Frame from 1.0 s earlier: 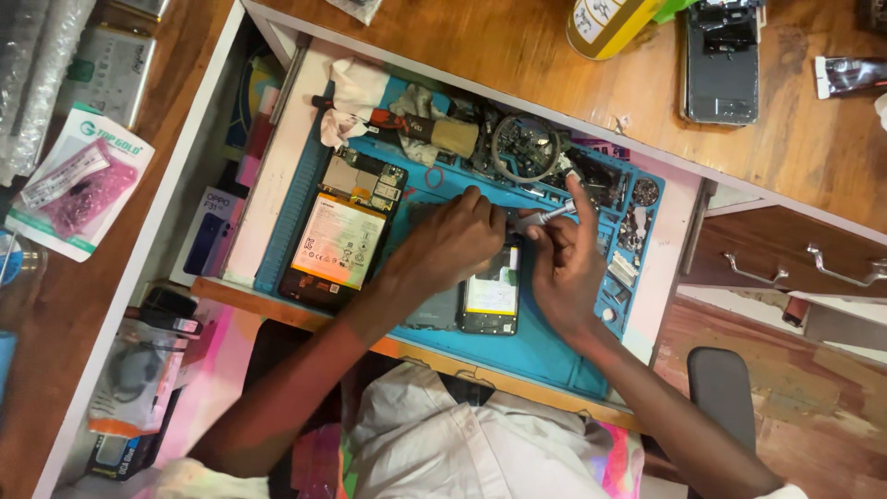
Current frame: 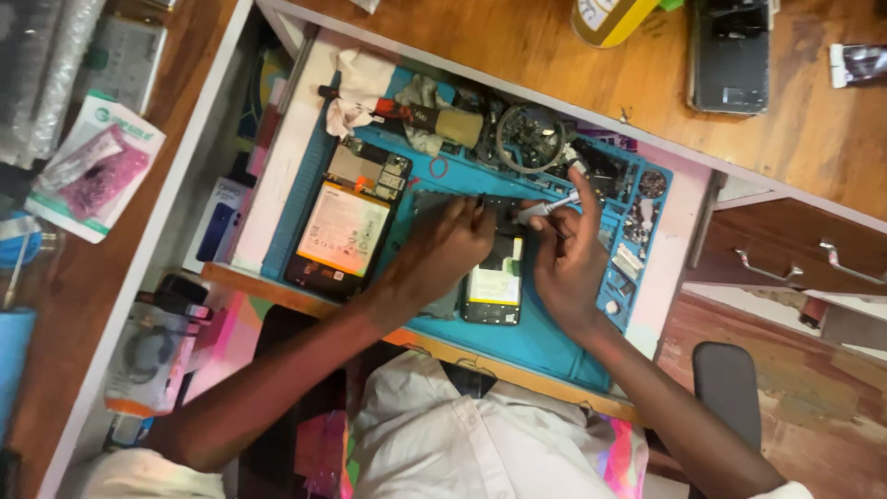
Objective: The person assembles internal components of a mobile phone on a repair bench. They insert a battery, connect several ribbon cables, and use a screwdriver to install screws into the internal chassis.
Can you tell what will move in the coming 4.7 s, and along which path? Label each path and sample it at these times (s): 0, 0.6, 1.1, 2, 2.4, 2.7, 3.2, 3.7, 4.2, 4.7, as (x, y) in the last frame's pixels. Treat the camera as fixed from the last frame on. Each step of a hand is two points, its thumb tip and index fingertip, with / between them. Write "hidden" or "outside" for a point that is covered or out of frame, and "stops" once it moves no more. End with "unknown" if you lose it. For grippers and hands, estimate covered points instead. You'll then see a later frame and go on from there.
small silver precision screwdriver: (549, 207) (541, 211) (519, 207) (513, 212) (512, 212) (517, 210) (520, 206) (510, 216) stops
left hand: (465, 233)/(474, 215) (435, 256)/(444, 224) (439, 238)/(435, 233) (450, 223)/(448, 181) (456, 236)/(447, 186) (455, 228)/(448, 183) (456, 223)/(452, 186) (453, 225)/(452, 192) (471, 230)/(473, 214) (464, 225)/(465, 221)
right hand: (537, 218)/(577, 170) (533, 222)/(568, 175) (523, 218)/(529, 172) (523, 221)/(511, 182) (503, 224)/(512, 182) (496, 222)/(519, 178) (498, 216)/(530, 171) (546, 219)/(507, 192) (552, 222)/(516, 187) (535, 225)/(519, 192)

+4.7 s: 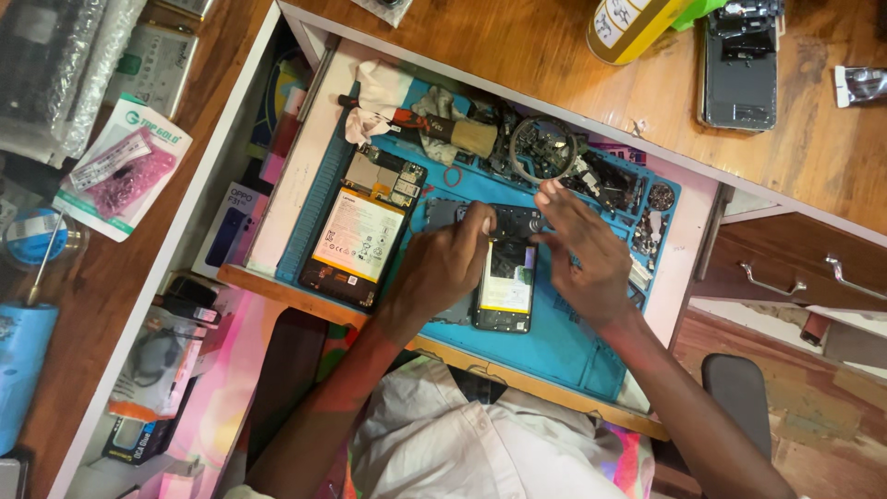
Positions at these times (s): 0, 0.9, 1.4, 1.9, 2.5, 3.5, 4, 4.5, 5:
small silver precision screwdriver: (534, 225) (549, 210) (548, 211) (558, 207) (566, 205) (563, 207) (568, 206) stops
black smartphone with lit screen text: hidden hidden hidden hidden hidden outside outside outside (164, 438)
left hand: (484, 229)/(484, 225) (504, 251)/(503, 223) (508, 253)/(505, 228) (510, 251)/(508, 225) (463, 252)/(451, 250) (366, 264)/(365, 251) (130, 490)/(81, 485) outside (223, 486)/(115, 434)
right hand: (554, 230)/(541, 198) (536, 227)/(567, 164) (541, 227)/(575, 165) (547, 223)/(588, 161) (559, 216)/(593, 156) (555, 221)/(585, 162) (556, 218)/(591, 162) stops

